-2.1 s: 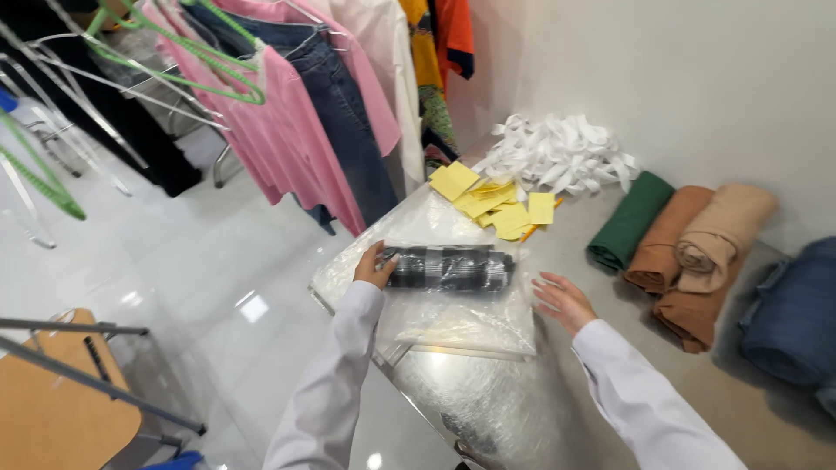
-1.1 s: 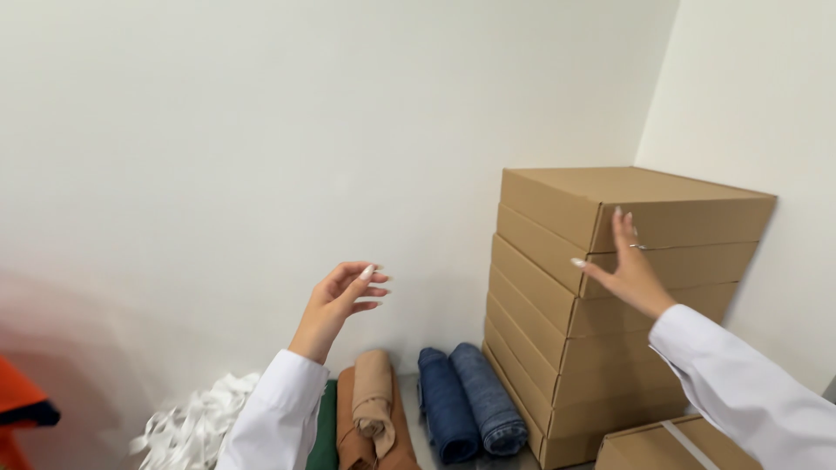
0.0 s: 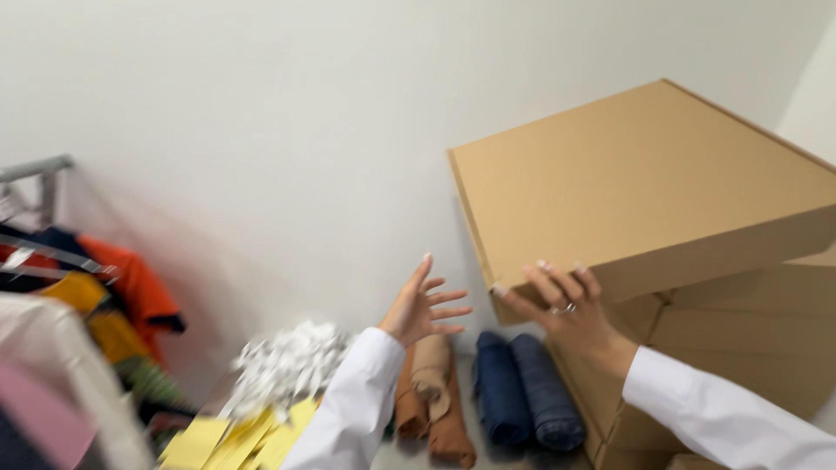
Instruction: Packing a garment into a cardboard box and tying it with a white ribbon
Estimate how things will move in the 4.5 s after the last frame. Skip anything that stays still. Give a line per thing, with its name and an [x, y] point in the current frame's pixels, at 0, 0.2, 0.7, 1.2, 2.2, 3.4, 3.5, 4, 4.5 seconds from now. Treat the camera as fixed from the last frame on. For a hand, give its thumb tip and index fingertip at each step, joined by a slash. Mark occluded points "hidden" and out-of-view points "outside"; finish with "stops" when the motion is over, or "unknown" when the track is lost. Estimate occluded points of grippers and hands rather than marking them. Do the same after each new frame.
brown cardboard box with hinged lid: [640, 202] [527, 285] [471, 406] outside outside outside outside outside outside
left hand: [429, 258]/[441, 282] [399, 325]/[412, 341] [340, 431]/[355, 437] outside outside [368, 436]/[367, 428] [371, 429]/[368, 419] [380, 427]/[381, 417] [382, 408]/[381, 397]
right hand: [515, 296]/[501, 295] [439, 387]/[402, 401] outside outside outside [529, 350]/[502, 349] [527, 346]/[493, 337] [490, 334]/[477, 300] [493, 364]/[482, 337]

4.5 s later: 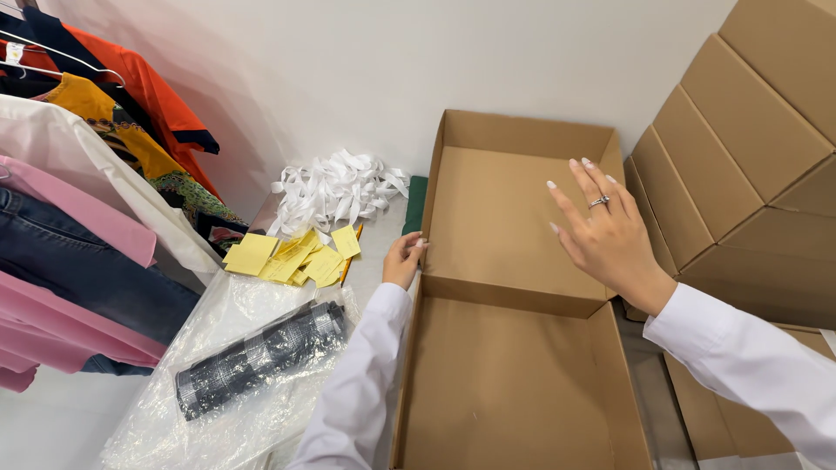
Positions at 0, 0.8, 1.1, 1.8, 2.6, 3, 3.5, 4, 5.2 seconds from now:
rolled plaid garment in clear plastic bag: [261, 362] [261, 362] [278, 346] [283, 352] [469, 330] [512, 335] [516, 317] [512, 313] [520, 317]
brown cardboard box with hinged lid: [516, 320] [527, 299] stops
left hand: [422, 242]/[421, 232] [268, 336]/[273, 334] [240, 377]/[200, 375] [215, 356]/[207, 381] [402, 300]/[387, 289] [460, 316]/[444, 304] [469, 300]/[458, 299] [460, 300]/[431, 276] [507, 313]/[508, 293]
right hand: [557, 219]/[552, 187] [444, 334]/[437, 331] [378, 349]/[366, 333] [361, 311]/[371, 312] [566, 321]/[564, 335] [579, 323]/[583, 334] [560, 300]/[578, 301] [568, 302]/[594, 302] [558, 297]/[545, 298]

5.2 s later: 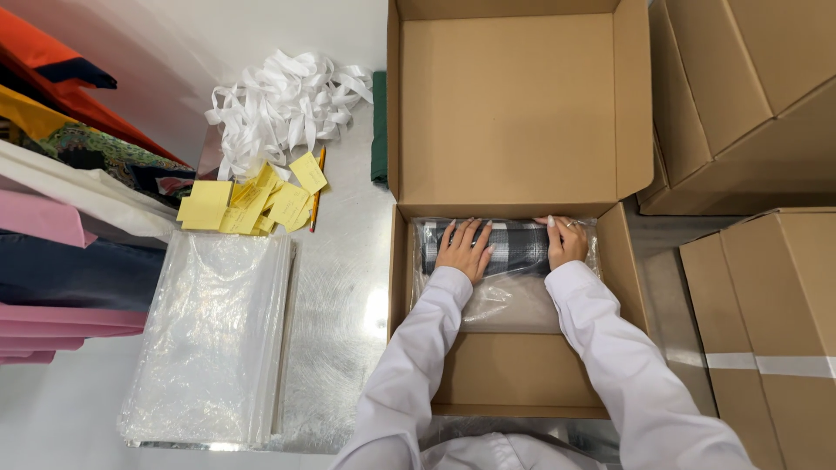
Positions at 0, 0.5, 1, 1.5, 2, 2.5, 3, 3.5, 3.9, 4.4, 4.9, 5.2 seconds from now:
brown cardboard box with hinged lid: [512, 219] [512, 219] [507, 225] [515, 220] [538, 254] [525, 327] [521, 323] [517, 317] stops
left hand: [492, 246]/[493, 223] [483, 242]/[475, 220] [408, 144]/[389, 153] [404, 180]/[391, 162] [430, 237]/[408, 197] [398, 289]/[402, 263] [408, 376]/[394, 335] [399, 365]/[391, 366] [402, 367]/[395, 403] [401, 372]/[401, 349] [401, 365]/[392, 402] [397, 377]/[396, 418]
right hand: [551, 219]/[537, 220] [577, 231]/[575, 217] [603, 262]/[620, 243] [610, 269]/[634, 232] [738, 211]/[690, 228] [653, 315]/[640, 278] [645, 365]/[650, 341] [645, 361]/[646, 363] [654, 361]/[651, 368] [654, 352]/[656, 386] [657, 355]/[652, 359] [656, 354]/[654, 370]

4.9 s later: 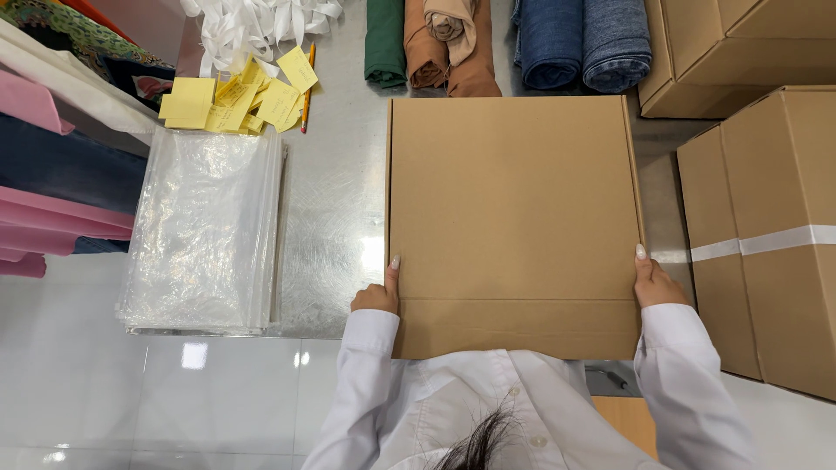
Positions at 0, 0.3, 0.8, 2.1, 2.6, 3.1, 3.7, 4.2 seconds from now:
brown cardboard box with hinged lid: [513, 218] [511, 216] [509, 216] [513, 203] [512, 199] [519, 198] stops
left hand: [397, 266]/[388, 304] [393, 271]/[392, 314] [396, 271]/[389, 302] [419, 305]/[398, 264] [414, 247]/[406, 226] [434, 177]/[415, 148] [386, 169]/[375, 155] [352, 72]/[347, 66]
right hand: [644, 249]/[638, 260] [644, 249]/[640, 270] [639, 249]/[633, 266] [594, 307]/[635, 260] [624, 280]/[640, 254] [621, 226]/[630, 221] [378, 147]/[369, 116] [387, 113]/[393, 113]

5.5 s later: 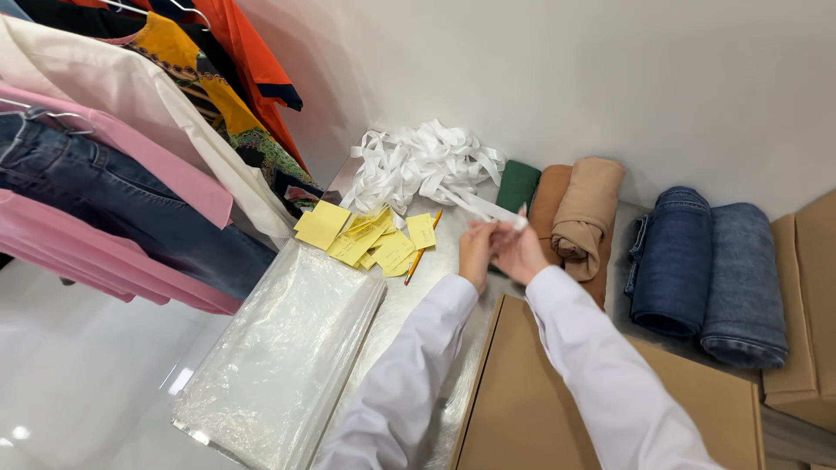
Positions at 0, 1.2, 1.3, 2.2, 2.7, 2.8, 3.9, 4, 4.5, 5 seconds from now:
long white ribbon: [486, 210] [539, 298] [551, 323] [631, 400] [647, 436] outside outside outside outside outside
left hand: [500, 224]/[504, 221] [567, 325]/[558, 335] [578, 372]/[568, 395] [496, 301]/[499, 283] [578, 434]/[571, 379] [575, 459]/[560, 412] outside outside outside outside
right hand: [517, 197]/[497, 221] [577, 284]/[525, 284] [576, 285]/[518, 291] outside/[833, 434] outside outside outside outside outside outside

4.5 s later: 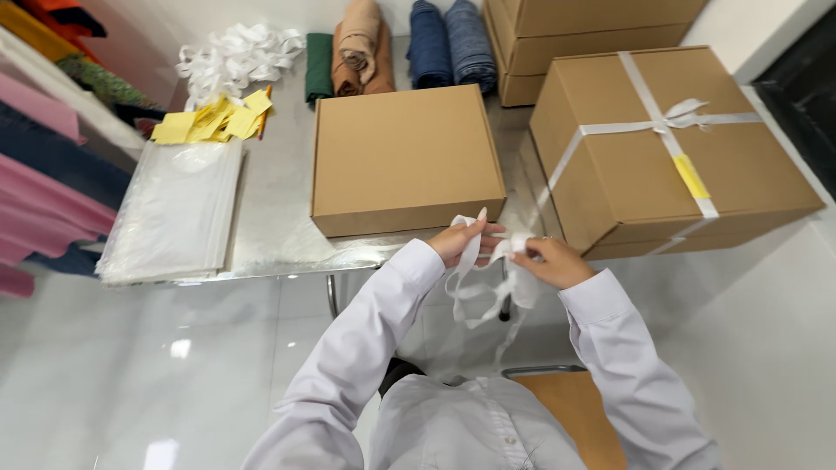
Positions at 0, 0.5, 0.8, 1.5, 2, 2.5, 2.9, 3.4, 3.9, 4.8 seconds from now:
long white ribbon: [494, 268] [449, 243] [463, 234] [461, 225] [458, 205] [446, 204] [462, 248] [468, 226] [428, 209] [451, 224]
left hand: [485, 213]/[504, 228] [436, 186]/[475, 185] [422, 187]/[457, 202] [443, 208]/[452, 214] [374, 193]/[378, 207] [339, 192]/[330, 217] [408, 213]/[409, 211] [432, 216]/[435, 220] [312, 207]/[303, 227] [415, 225]/[413, 236]
right hand: [512, 257]/[525, 262] [457, 258]/[458, 242] [488, 228]/[480, 228] [492, 234]/[486, 231] [545, 198]/[545, 196] [549, 193]/[555, 193] [514, 212]/[518, 206] [506, 221]/[507, 220] [532, 192]/[537, 193] [489, 217]/[493, 213]

